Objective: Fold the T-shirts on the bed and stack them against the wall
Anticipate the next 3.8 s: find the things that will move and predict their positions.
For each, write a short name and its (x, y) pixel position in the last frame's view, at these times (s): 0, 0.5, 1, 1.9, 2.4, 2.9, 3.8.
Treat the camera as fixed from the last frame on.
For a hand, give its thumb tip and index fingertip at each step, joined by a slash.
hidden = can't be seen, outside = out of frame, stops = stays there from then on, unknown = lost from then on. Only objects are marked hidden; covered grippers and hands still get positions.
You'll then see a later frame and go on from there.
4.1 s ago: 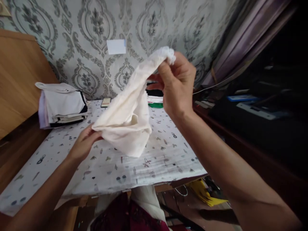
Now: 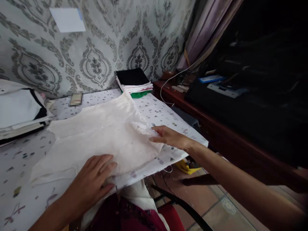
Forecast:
white T-shirt: (99, 138) (99, 130) (101, 136) (106, 134) (103, 137) (102, 136) (99, 140)
left hand: (109, 180)/(114, 166) (99, 151)/(101, 148) (108, 164)/(109, 160) (142, 124)/(143, 124) (142, 130)/(144, 124) (121, 163)/(121, 145) (37, 184)/(39, 188)
right hand: (148, 141)/(148, 139) (149, 115)/(146, 121) (157, 124)/(159, 130) (168, 148)/(164, 138) (167, 145)/(163, 139) (141, 143)/(138, 134) (140, 149)/(135, 139)

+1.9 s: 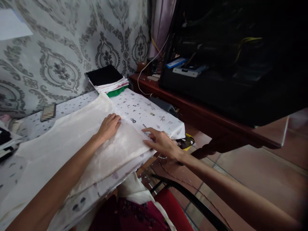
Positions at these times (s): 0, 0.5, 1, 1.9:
white T-shirt: (79, 142) (76, 147) (77, 146) (73, 151)
left hand: (120, 122)/(121, 123) (118, 129)/(120, 122) (99, 168)/(100, 150) (4, 219)/(11, 221)
right hand: (145, 140)/(141, 131) (144, 137)/(141, 132) (118, 142)/(116, 134) (119, 149)/(114, 139)

